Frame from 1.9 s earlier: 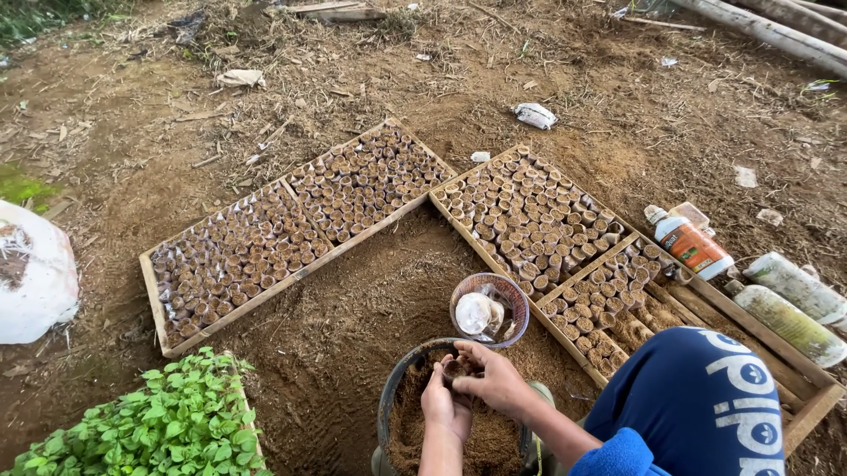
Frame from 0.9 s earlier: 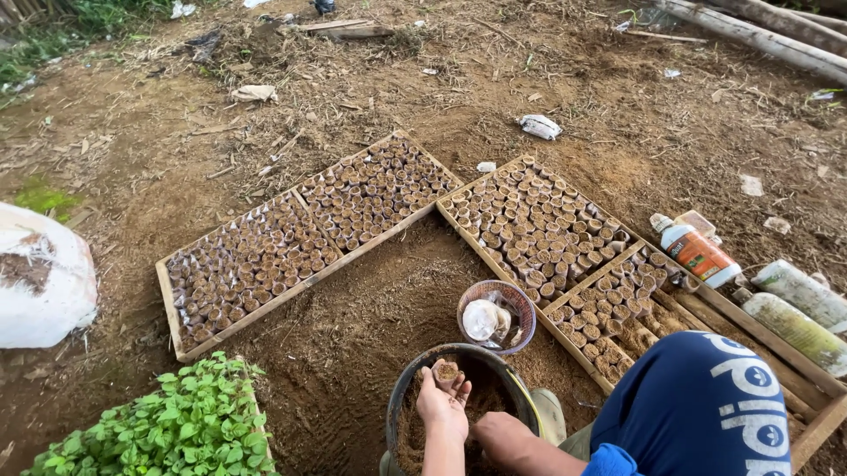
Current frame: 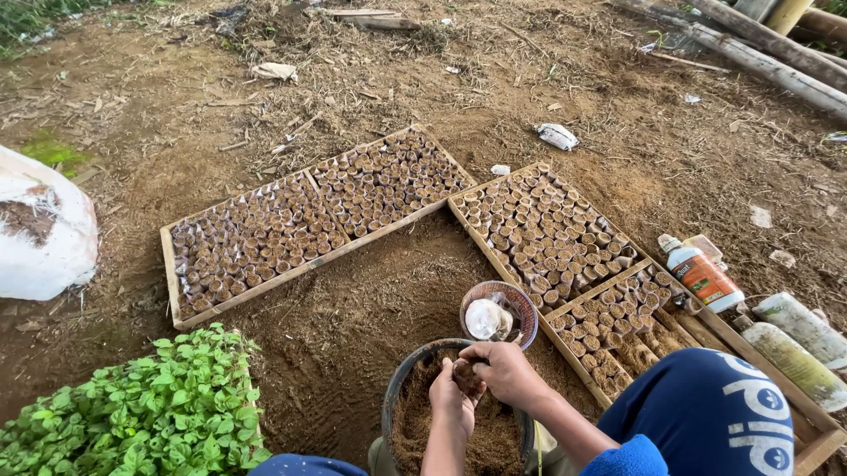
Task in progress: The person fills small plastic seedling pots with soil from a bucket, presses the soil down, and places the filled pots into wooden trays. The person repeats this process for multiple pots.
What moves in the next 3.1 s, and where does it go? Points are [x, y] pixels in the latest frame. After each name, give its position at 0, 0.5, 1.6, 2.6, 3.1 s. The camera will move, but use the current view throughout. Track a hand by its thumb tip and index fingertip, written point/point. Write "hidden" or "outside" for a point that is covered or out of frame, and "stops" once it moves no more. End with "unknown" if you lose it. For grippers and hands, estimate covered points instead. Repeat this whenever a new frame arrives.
left hand: [443, 359]/[466, 362] [450, 356]/[479, 352] [454, 359]/[478, 357] [465, 365]/[483, 364] [467, 369]/[486, 368]
right hand: [479, 370]/[459, 362] [472, 368]/[466, 364] [478, 395]/[472, 343] [478, 381]/[464, 361] [478, 386]/[466, 370]

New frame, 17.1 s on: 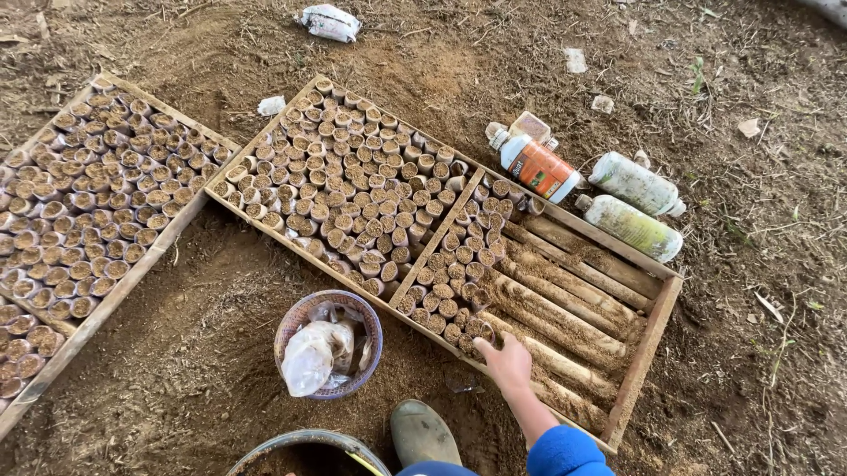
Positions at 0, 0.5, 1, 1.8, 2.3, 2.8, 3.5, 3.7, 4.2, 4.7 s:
small clear plastic seedling pot: hidden hidden hidden hidden [344, 394] [346, 397] outside outside outside outside
right hand: [478, 342]/[506, 333] [470, 349]/[519, 328] [470, 354]/[482, 332] [356, 413]/[344, 416] [343, 407]/[358, 400] [359, 402]/[356, 404] outside outside outside outside

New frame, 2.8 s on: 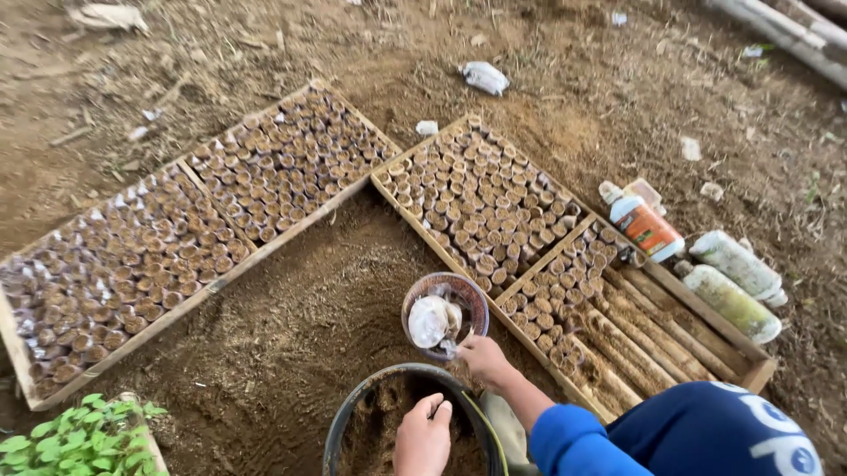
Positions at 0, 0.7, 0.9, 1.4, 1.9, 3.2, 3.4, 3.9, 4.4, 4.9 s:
small clear plastic seedling pot: [450, 348] [438, 424] [432, 426] [440, 415] [443, 413] [442, 430] [445, 438] [444, 443] [441, 436] [430, 425]
left hand: [444, 409]/[440, 405] [425, 425]/[432, 422] [416, 426]/[426, 427] [403, 417]/[427, 416] [434, 429]/[435, 405] [428, 423]/[442, 427] [431, 427]/[442, 434] [425, 421]/[447, 424] [420, 418]/[446, 429] [410, 417]/[428, 413]
right hand: [461, 354]/[456, 357] [455, 404]/[452, 414] [459, 401]/[453, 406] [452, 416]/[442, 398] [454, 411]/[444, 394] [448, 429]/[441, 397] [446, 425]/[439, 411] [448, 428]/[444, 425] [448, 430]/[442, 410] [450, 461]/[452, 459]

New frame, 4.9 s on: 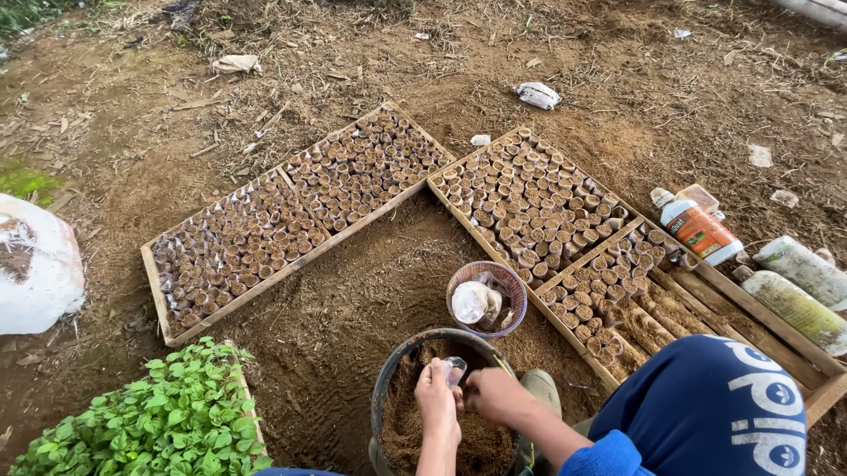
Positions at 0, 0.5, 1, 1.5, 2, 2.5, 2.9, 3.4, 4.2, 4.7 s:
right hand: [469, 403]/[472, 403] [479, 407]/[471, 406] [474, 372]/[464, 370] [466, 395]/[456, 395] [479, 379]/[462, 377] [473, 377]/[454, 377] [461, 386]/[451, 385] [478, 441]/[477, 423] [475, 375]/[463, 372] [475, 369]/[459, 368]

